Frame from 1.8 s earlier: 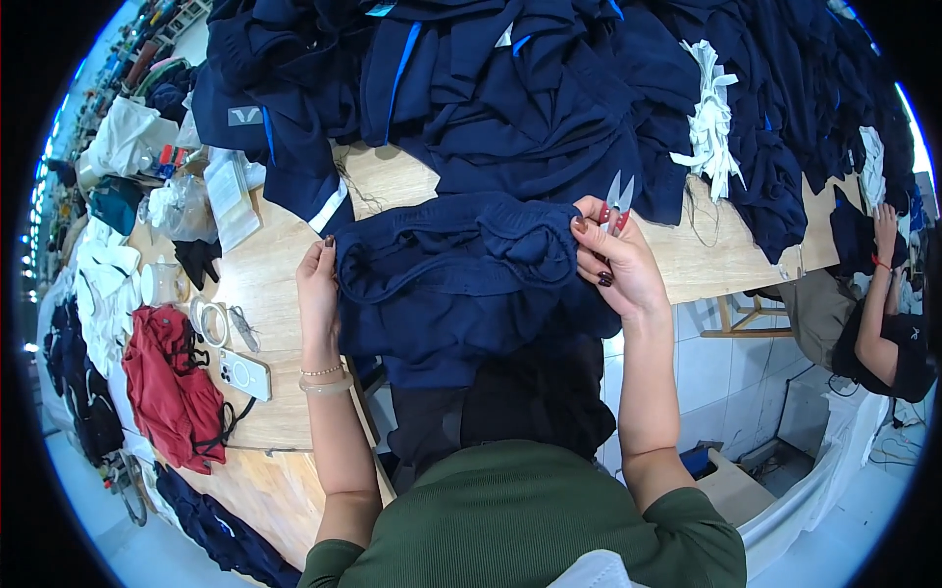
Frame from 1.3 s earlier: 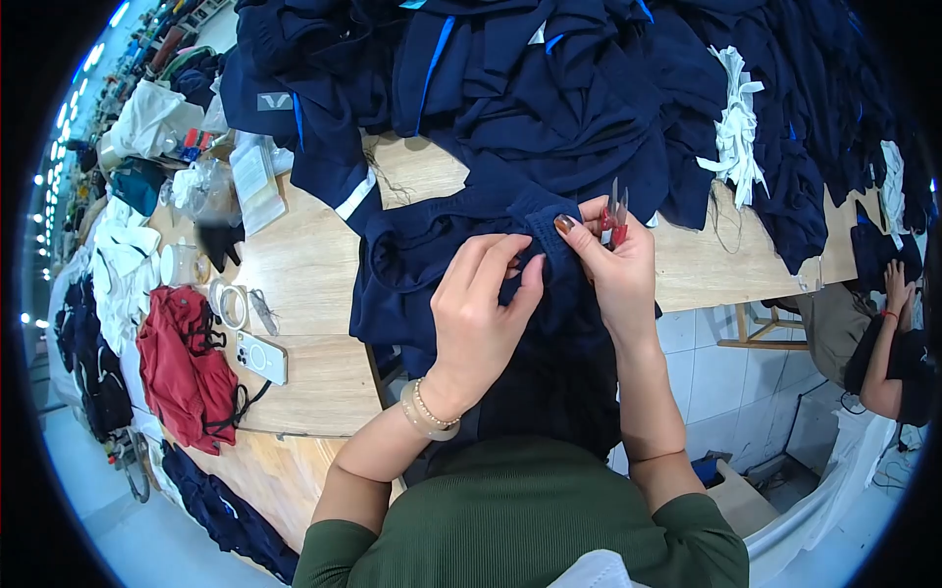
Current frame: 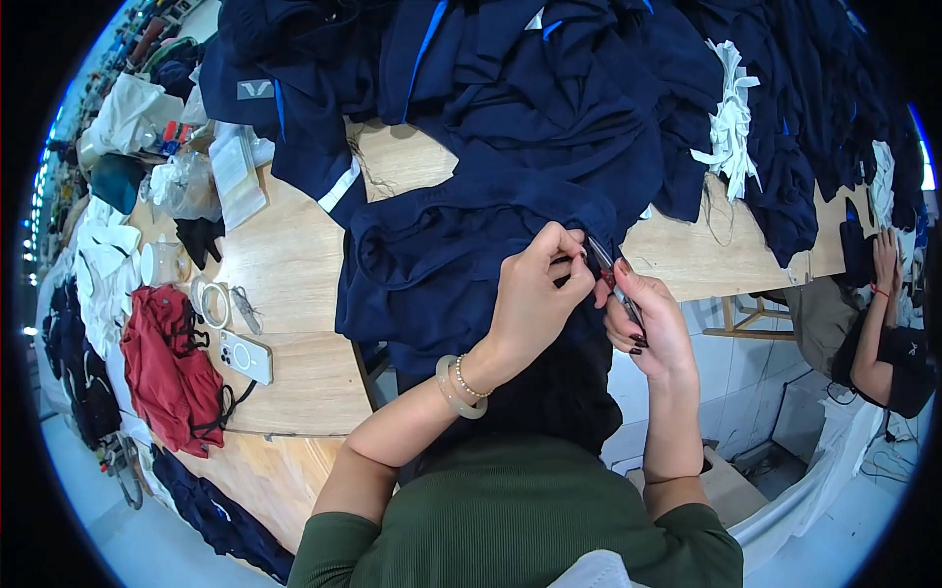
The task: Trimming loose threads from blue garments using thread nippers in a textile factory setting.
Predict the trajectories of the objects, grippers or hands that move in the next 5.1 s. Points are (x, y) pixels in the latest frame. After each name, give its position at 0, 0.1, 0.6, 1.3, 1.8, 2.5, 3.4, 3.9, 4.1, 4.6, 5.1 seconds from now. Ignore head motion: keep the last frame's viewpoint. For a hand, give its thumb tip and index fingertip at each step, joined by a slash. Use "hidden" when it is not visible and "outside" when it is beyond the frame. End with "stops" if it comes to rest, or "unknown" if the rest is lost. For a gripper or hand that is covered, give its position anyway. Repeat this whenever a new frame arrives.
navy trousers with white stripes: (456, 272) (452, 273) (478, 276) (471, 222) (487, 244) (501, 260) (485, 266) (480, 243) (491, 253) (480, 276) (486, 272)
red-handled thread nippers: (612, 276) (611, 275) (666, 204) (785, 137) (783, 167) (724, 175) (644, 263) (579, 252) (567, 283) (541, 221) (534, 215)
left hand: (580, 258)/(577, 257) (578, 257)/(575, 255) (307, 237)/(326, 238) (230, 213)/(241, 183) (221, 225)/(224, 202) (250, 250)/(262, 178) (400, 288)/(403, 279) (455, 224)/(501, 223) (460, 226)/(480, 217) (458, 235)/(473, 226) (465, 232)/(476, 225)
right hand: (624, 260)/(603, 304) (623, 258)/(602, 301) (653, 212)/(632, 210) (749, 143)/(738, 122) (768, 159)/(756, 143) (710, 186)/(697, 175) (612, 260)/(633, 234) (551, 246)/(553, 233) (538, 287)/(545, 259) (549, 234)/(567, 200) (536, 237)/(554, 205)

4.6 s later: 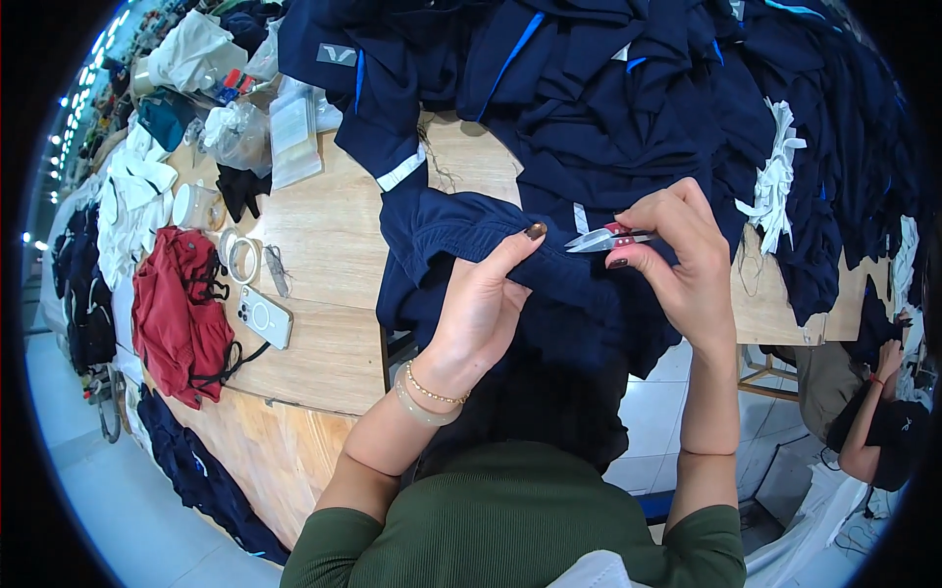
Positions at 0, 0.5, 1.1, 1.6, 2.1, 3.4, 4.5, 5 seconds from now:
navy trousers with white stripes: (537, 279) (542, 277) (543, 278) (537, 270) (536, 272) (487, 168) (486, 242) (491, 242)
red-handled thread nippers: (608, 238) (604, 231) (595, 234) (691, 272) hidden hidden (649, 292) (694, 266)
left hand: (526, 236)/(540, 230) (532, 235)/(543, 231) (530, 233)/(541, 227) (504, 211)/(527, 205) (406, 210)/(458, 179) (109, 201)/(104, 185) (580, 270)/(593, 245) (589, 247)/(594, 244)
right hand: (613, 252)/(635, 224) (601, 252)/(623, 226) (599, 250)/(621, 230) (674, 267)/(686, 250) (708, 244)/(717, 248) (767, 212)/(778, 151) (612, 294)/(617, 242) (674, 265)/(683, 250)

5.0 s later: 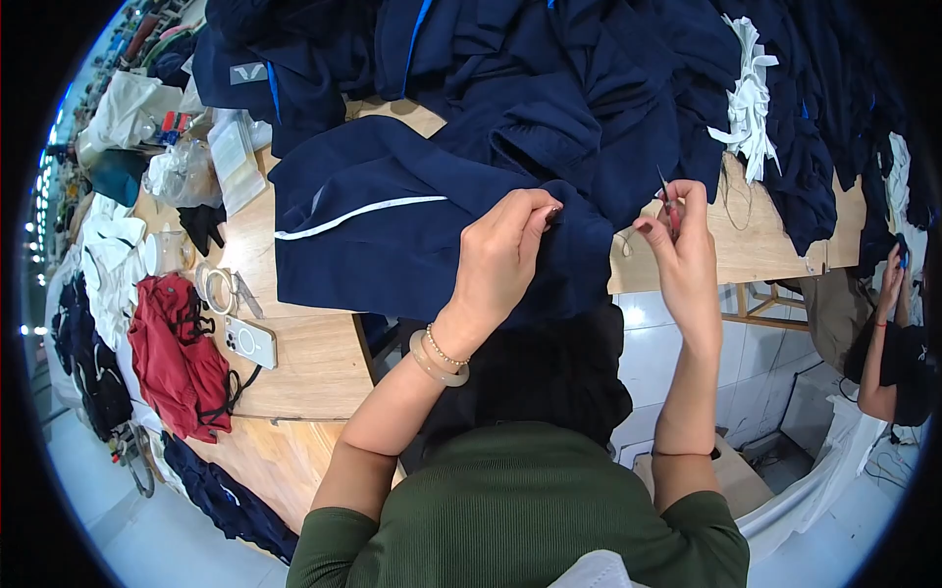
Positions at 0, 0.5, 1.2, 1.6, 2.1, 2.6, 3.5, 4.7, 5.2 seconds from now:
navy trousers with white stripes: (437, 223) (436, 227) (432, 226) (455, 229) (455, 210) (465, 210) (464, 208) (444, 211) (433, 210)
red-handled thread nippers: (670, 209) (602, 197) (589, 194) (676, 244) (674, 198) (667, 202) (673, 183) (538, 228) (502, 231)
left hand: (543, 207)/(549, 204) (544, 201)/(545, 197) (536, 196)/(538, 196) (324, 222)/(338, 215) (494, 266)/(490, 241) (506, 266)/(501, 252) (472, 243)/(468, 245) (466, 240)/(470, 239) (466, 238)/(470, 237)
right hand: (646, 211)/(655, 193) (615, 207)/(610, 185) (602, 200)/(594, 177) (653, 235)/(648, 251) (644, 202)/(641, 205) (640, 206)/(639, 207) (668, 192)/(658, 191) (549, 233)/(564, 215) (514, 237)/(527, 219)

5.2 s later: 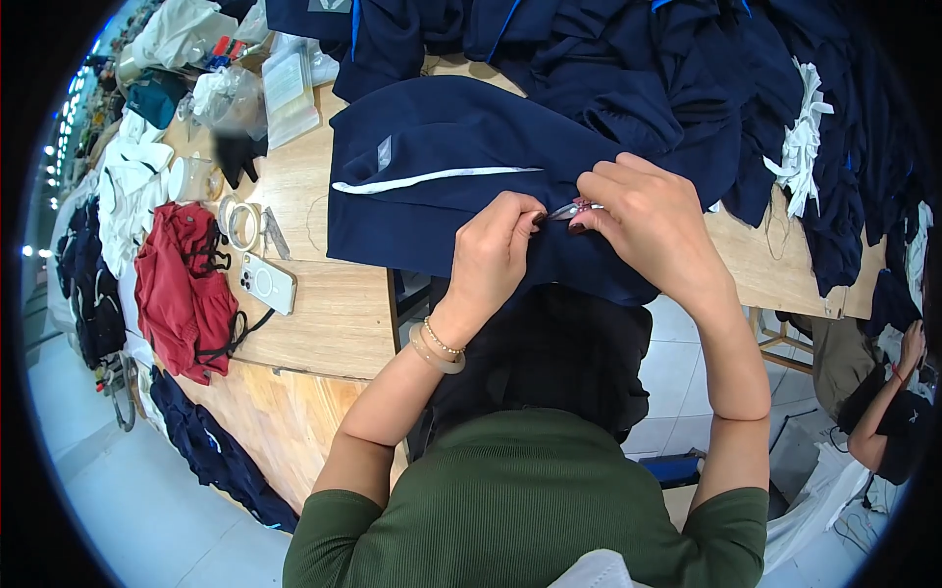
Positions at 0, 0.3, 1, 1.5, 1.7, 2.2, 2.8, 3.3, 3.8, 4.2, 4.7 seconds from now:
navy trousers with white stripes: (500, 176) (485, 175) (493, 193) (486, 197) (487, 192) (504, 220) (576, 178) (575, 188) (557, 191) (554, 180) (560, 172)
red-handled thread nippers: (574, 209) (566, 214) (661, 250) (652, 250) (645, 245) (553, 182) (820, 157) (783, 206) (754, 232) (755, 239) (769, 221)
left hand: (529, 210)/(534, 210) (531, 212)/(537, 213) (322, 177)/(346, 188) (344, 189)/(346, 200) (356, 202)/(351, 209) (417, 124)/(431, 79) (462, 153)/(441, 146) (466, 170)/(471, 170) (530, 229)/(543, 210) (535, 179)/(549, 179) (545, 187)/(553, 196)
right hand: (584, 217)/(601, 202) (581, 216)/(590, 206) (642, 241)/(651, 238) (632, 235)/(638, 238) (629, 232)/(632, 234) (506, 188)/(497, 120) (788, 121)/(780, 120) (741, 202)/(744, 197) (721, 235)/(722, 227) (722, 240)/(720, 234) (756, 215)/(754, 206)

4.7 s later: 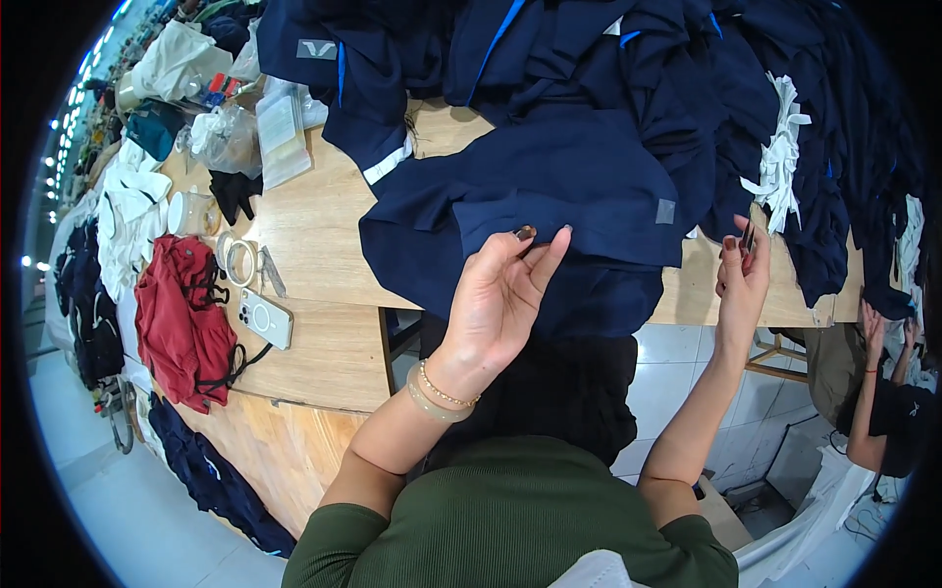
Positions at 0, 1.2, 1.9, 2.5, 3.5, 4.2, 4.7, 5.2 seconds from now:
navy trousers with white stripes: (533, 218) (523, 207) (526, 206) (531, 205) (521, 217) (543, 240) stops
red-handled thread nippers: (746, 243) (634, 276) (630, 279) (621, 274) (640, 278) (695, 160) (662, 181) (623, 197)
left hand: (519, 232)/(526, 241) (522, 227)/(549, 231) (525, 234)/(551, 228) (529, 232)/(553, 234) (539, 243)/(568, 224) (539, 194)/(568, 217) (513, 167)/(557, 169) (516, 165)/(559, 164)
right hand: (733, 238)/(732, 229) (613, 284)/(648, 268) (611, 283)/(647, 269) (605, 280)/(639, 270) (619, 259)/(638, 232) (657, 163)/(646, 168) (654, 188)/(659, 164) (607, 214)/(630, 175)

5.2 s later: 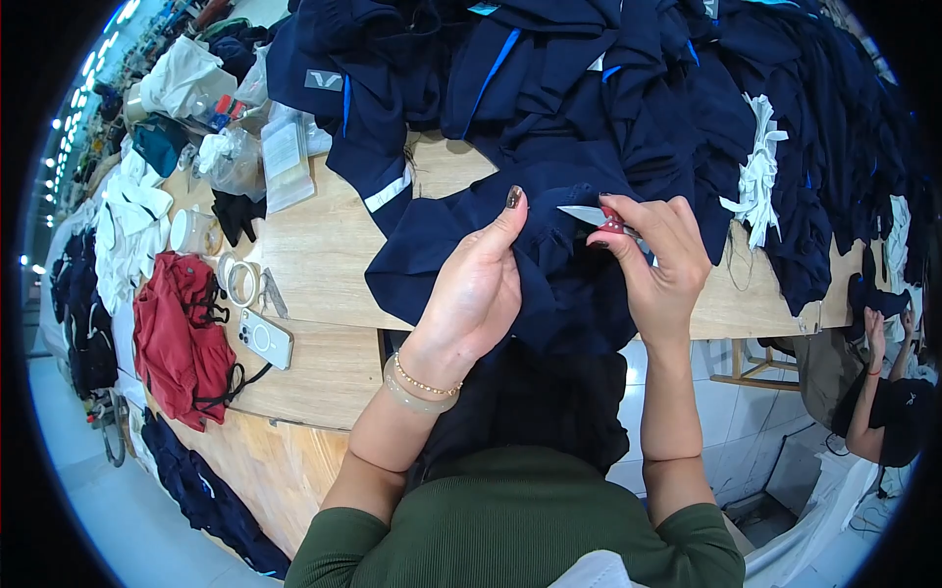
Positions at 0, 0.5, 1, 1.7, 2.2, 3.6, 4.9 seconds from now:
navy trousers with white stripes: (527, 262) (528, 260) (524, 261) (531, 261) (528, 261) (532, 259) (503, 257)
red-handled thread nippers: (605, 220) (616, 215) (602, 245) (618, 228) (615, 215) (684, 295) (712, 264)
left hand: (509, 194)/(547, 193) (506, 191)/(546, 191) (515, 206)/(533, 194) (530, 209)/(547, 201) (524, 206)/(530, 186) (431, 198)/(432, 161) (340, 229)/(332, 222)
right hand: (591, 237)/(611, 200) (596, 232)/(616, 197) (583, 261)/(607, 220) (570, 235)/(591, 192) (603, 229)/(617, 203) (650, 280)/(664, 268) (676, 263)/(680, 248)

